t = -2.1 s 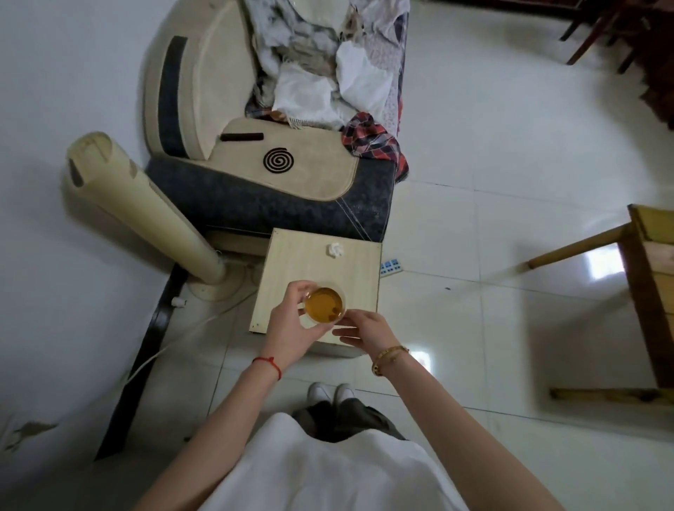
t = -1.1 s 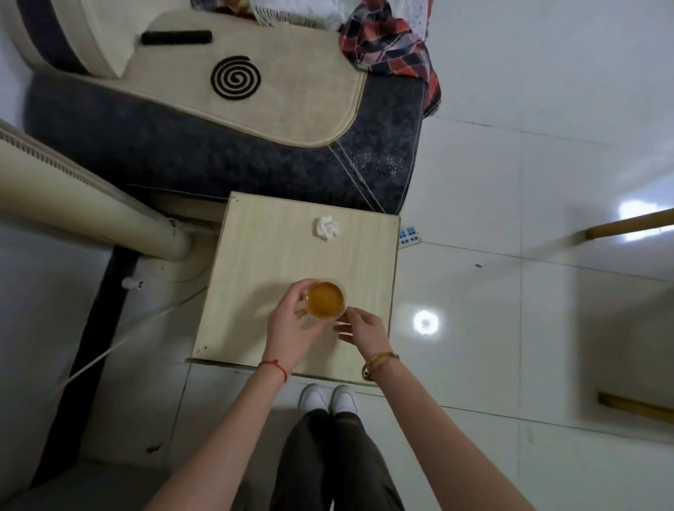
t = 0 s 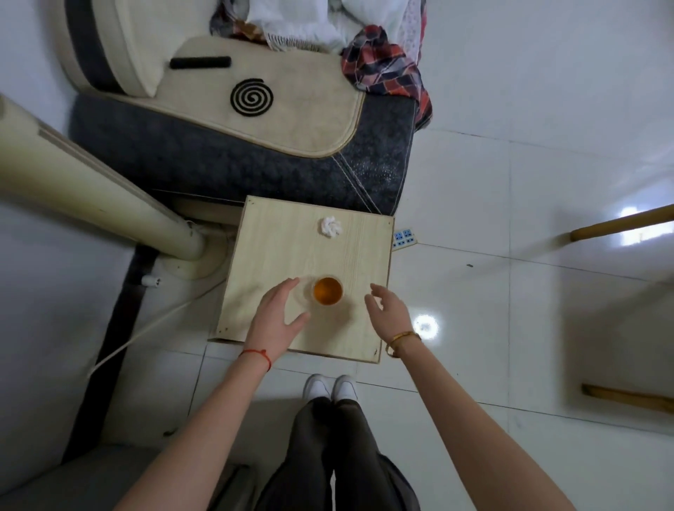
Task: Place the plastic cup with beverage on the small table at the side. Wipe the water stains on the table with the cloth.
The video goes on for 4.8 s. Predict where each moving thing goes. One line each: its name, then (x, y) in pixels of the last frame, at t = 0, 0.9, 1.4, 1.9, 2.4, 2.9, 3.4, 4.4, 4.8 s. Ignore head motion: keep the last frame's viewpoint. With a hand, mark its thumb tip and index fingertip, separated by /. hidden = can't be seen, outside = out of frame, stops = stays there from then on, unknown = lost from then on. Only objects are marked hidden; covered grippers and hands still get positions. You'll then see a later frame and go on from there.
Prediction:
left hand: (308, 313)/(297, 278) (362, 384)/(375, 312) outside outside outside outside outside outside outside
right hand: (367, 295)/(371, 286) (570, 435)/(591, 368) outside outside outside outside outside outside outside

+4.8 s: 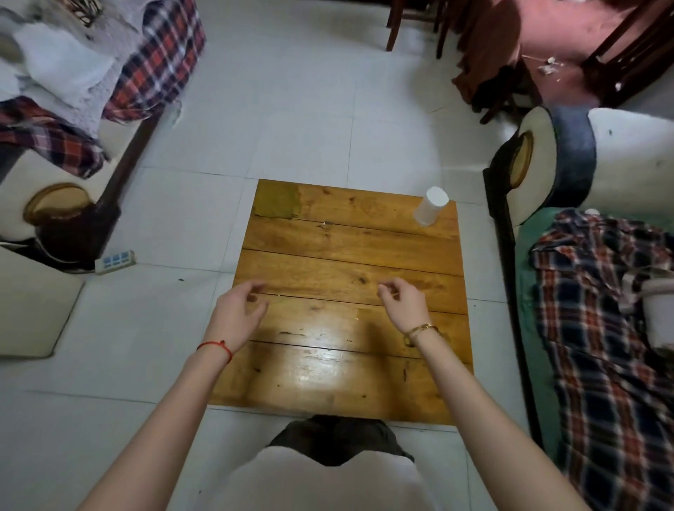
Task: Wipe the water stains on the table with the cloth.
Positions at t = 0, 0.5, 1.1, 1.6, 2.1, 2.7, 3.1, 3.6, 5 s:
folded olive-green cloth: (277, 199) (277, 199) (277, 199) (277, 199) (298, 223) (423, 283) (397, 333) (382, 349) (392, 295)
left hand: (266, 300)/(267, 285) (253, 216)/(254, 214) (258, 204)/(252, 204) (262, 204)/(256, 204) (284, 227)/(281, 224) (310, 309)/(307, 289) (326, 346)/(323, 321) (325, 323)/(321, 302) (321, 314)/(320, 294)
right hand: (381, 288)/(379, 290) (333, 220)/(331, 225) (298, 201)/(302, 204) (289, 200)/(292, 202) (306, 216)/(304, 221) (420, 292)/(419, 287) (395, 348)/(393, 340) (368, 359)/(379, 336) (375, 293)/(388, 279)

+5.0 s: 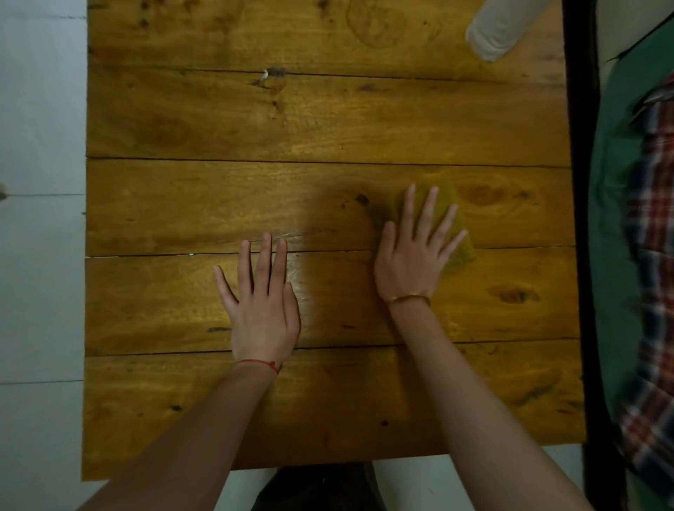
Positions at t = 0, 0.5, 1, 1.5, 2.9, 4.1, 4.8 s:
folded olive-green cloth: (428, 227) (436, 213) (455, 269) (411, 360) (363, 178) (335, 283) (347, 333)
left hand: (285, 285)/(276, 243) (283, 285)/(270, 243) (261, 295)/(246, 255) (252, 345)/(240, 304) (238, 257)/(225, 216) (232, 331)/(217, 288) (242, 399)/(230, 354)
right hand: (393, 225)/(418, 192) (406, 211)/(432, 181) (426, 269)/(448, 238) (385, 375)/(397, 334) (332, 177)/(352, 139) (301, 296)/(312, 254) (313, 343)/(328, 300)

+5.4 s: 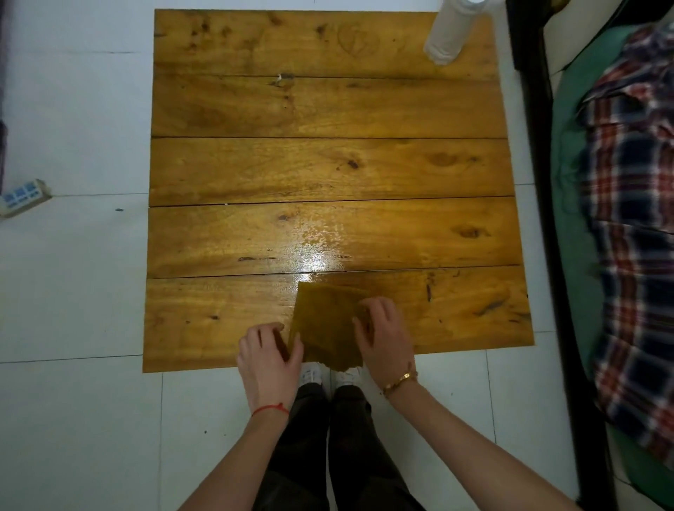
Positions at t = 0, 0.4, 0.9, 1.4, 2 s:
folded olive-green cloth: (330, 323) (330, 324) (333, 326) (262, 185) (188, 28)
left hand: (296, 337)/(282, 331) (305, 332)/(296, 338) (310, 338)/(307, 340) (233, 185)/(236, 180) (161, 37)/(158, 21)
right hand: (356, 318)/(360, 303) (345, 334)/(362, 336) (352, 335)/(358, 336) (277, 174)/(281, 174) (207, 29)/(221, 21)

